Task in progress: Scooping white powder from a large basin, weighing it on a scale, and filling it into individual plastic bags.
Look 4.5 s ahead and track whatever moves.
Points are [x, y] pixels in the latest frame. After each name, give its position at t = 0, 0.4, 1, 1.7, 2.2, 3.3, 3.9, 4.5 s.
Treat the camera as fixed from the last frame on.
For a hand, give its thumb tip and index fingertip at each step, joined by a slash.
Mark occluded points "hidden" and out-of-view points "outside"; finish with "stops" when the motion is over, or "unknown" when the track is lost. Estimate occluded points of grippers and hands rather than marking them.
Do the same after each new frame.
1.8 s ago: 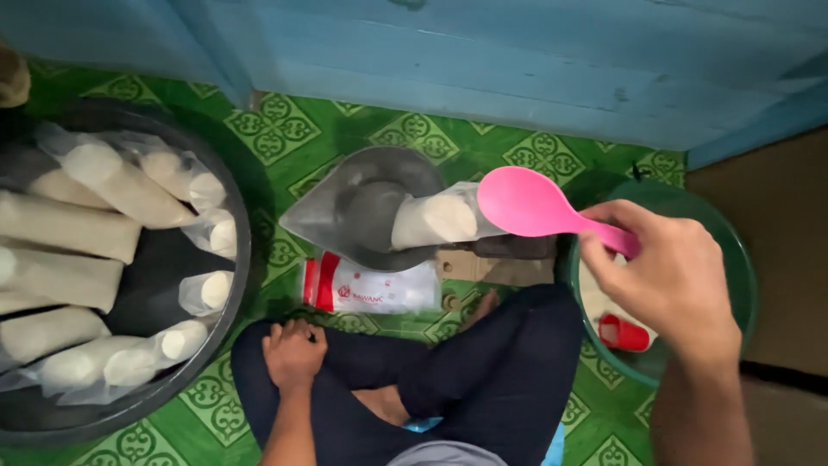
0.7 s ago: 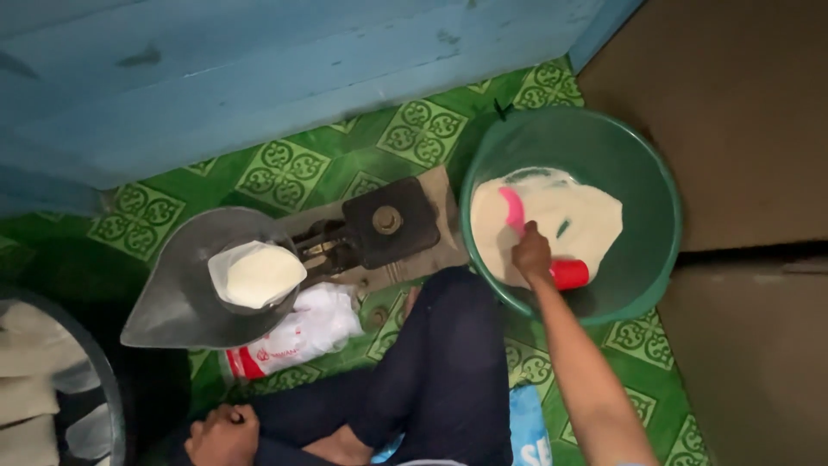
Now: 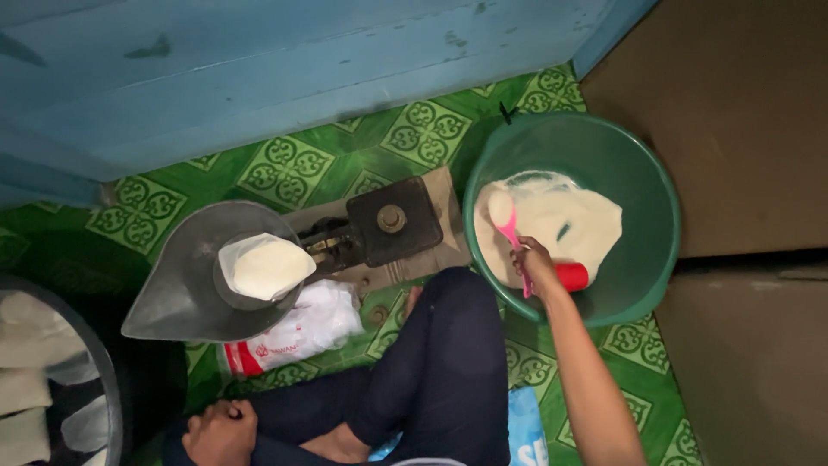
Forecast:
pink plastic spoon: [510, 230] [520, 236] [540, 229] [511, 214] [354, 247] [293, 256] stops
right hand: [522, 258]/[514, 241] [534, 255]/[523, 246] [554, 251]/[550, 236] [555, 229]/[537, 216] [392, 245]/[376, 234] [301, 257]/[304, 233] [299, 252]/[314, 235] [302, 249]/[321, 236]

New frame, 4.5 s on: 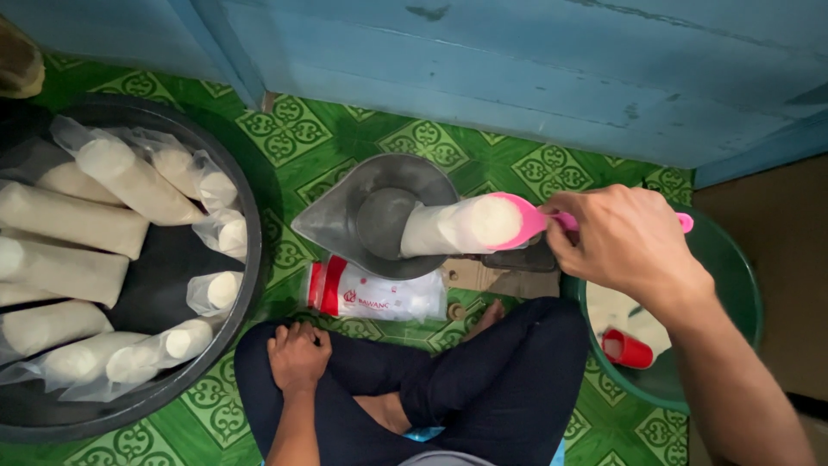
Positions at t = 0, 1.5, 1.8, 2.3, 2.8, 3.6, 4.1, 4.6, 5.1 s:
pink plastic spoon: [538, 221] [542, 219] [541, 219] [542, 219] [543, 221] [550, 220] [545, 220] [528, 228] [584, 230]
right hand: [557, 220]/[560, 217] [559, 218]/[561, 215] [559, 218]/[561, 216] [559, 217]/[562, 214] [561, 218]/[564, 219] [565, 217]/[567, 214] [558, 219]/[559, 214] [551, 226]/[566, 263] [611, 240]/[596, 229]

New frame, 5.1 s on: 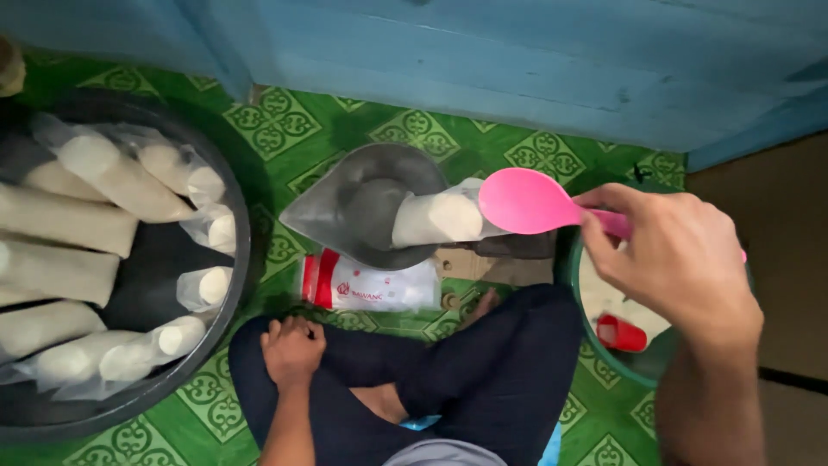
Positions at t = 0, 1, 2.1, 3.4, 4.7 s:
pink plastic spoon: [572, 212] [582, 307] hidden hidden [600, 319]
clear plastic bag of white powder: [439, 217] [439, 217] [455, 210] [435, 206] [384, 353]
left hand: [306, 324]/[302, 333] [299, 324]/[291, 333] [476, 225]/[439, 235] [407, 222]/[401, 251] [362, 351]/[354, 359]
right hand: [598, 221]/[584, 212] [569, 310]/[589, 323] [470, 199]/[474, 180] [464, 177]/[469, 181] [409, 366]/[410, 365]

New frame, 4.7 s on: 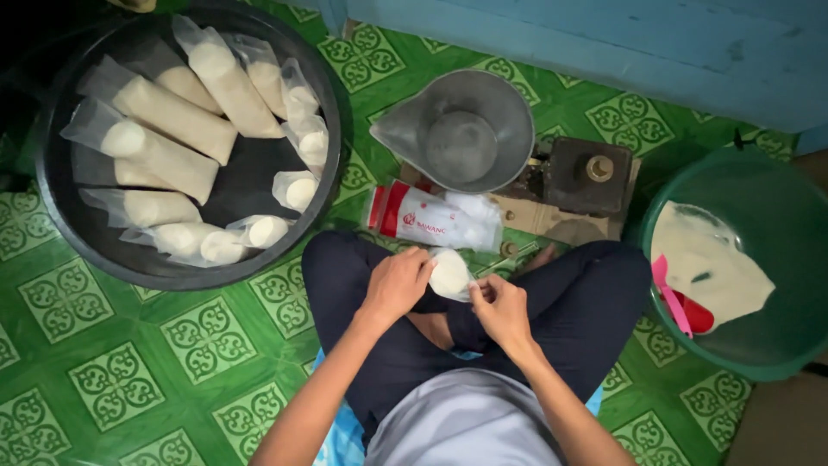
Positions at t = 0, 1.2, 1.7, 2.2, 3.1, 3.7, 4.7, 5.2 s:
clear plastic bag of white powder: [449, 274] [392, 245] [399, 235] stops
left hand: [433, 262]/[424, 271] [381, 239]/[367, 238] [405, 282]/[399, 274] [489, 315]/[487, 309] [530, 164]/[527, 168] [520, 167]/[519, 167] [522, 171]/[521, 170] [530, 236]/[533, 241]
right hand: [473, 288]/[473, 289] [423, 250]/[424, 250] [584, 176]/[604, 159] [598, 184]/[589, 178] [534, 240]/[534, 246] [533, 238]/[531, 248] [531, 247]/[532, 248] [506, 251]/[511, 257]

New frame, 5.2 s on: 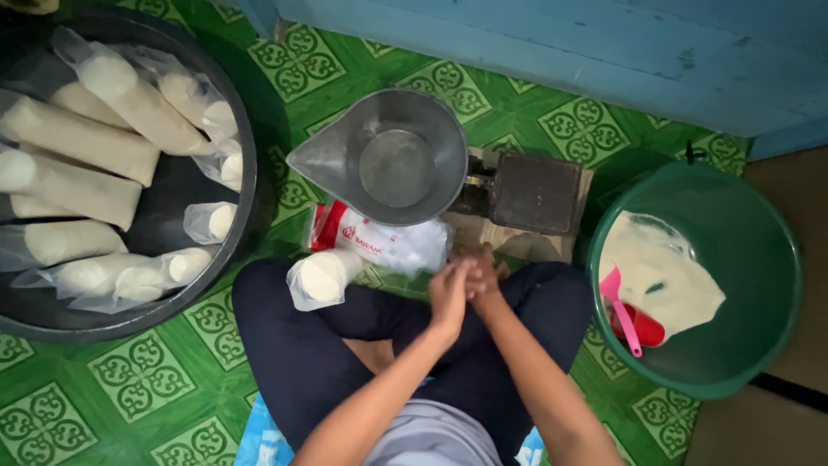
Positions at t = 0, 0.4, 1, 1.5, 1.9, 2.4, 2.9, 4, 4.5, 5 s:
left hand: [472, 261]/[476, 265] [419, 332]/[425, 332] [451, 291]/[455, 291] [458, 192]/[462, 187] [453, 181]/[464, 181] [461, 180]/[453, 181] [444, 172]/[470, 175] [430, 200]/[433, 205] [456, 226]/[448, 206] [415, 216]/[404, 214]
right hand: [455, 269]/[462, 274] [468, 271]/[458, 275] [531, 257]/[526, 252] [526, 245]/[523, 247] [522, 246]/[519, 251] [521, 249]/[517, 250] [518, 249]/[520, 258] [526, 249]/[527, 253] [517, 248]/[523, 244] [523, 248]/[522, 247]

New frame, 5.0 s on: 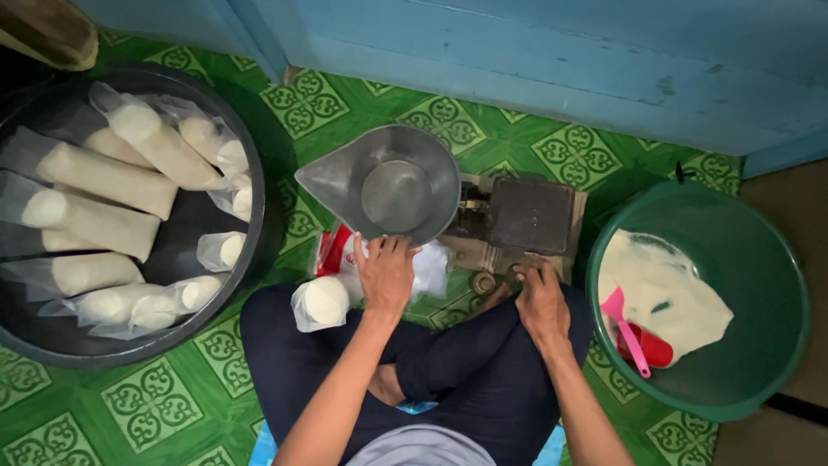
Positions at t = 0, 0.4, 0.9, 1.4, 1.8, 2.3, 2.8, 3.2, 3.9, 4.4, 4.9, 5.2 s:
left hand: [416, 246]/[405, 244] [417, 249]/[406, 243] [431, 274]/[424, 236] [431, 274]/[424, 236] [431, 276]/[423, 238] [432, 274]/[424, 238] [432, 275]/[425, 240] [433, 276]/[426, 241] [438, 284]/[434, 252] [461, 384]/[465, 348] [443, 400]/[451, 357] [442, 399]/[451, 356]
right hand: [522, 275]/[521, 274] [522, 275]/[521, 276] [524, 276]/[523, 280] [523, 274]/[522, 276] [522, 274]/[521, 275] [524, 276]/[522, 275] [523, 273]/[521, 276] [524, 274]/[521, 276] [523, 275]/[521, 275] [529, 276]/[520, 268] [528, 217]/[533, 195] [536, 208]/[541, 187]

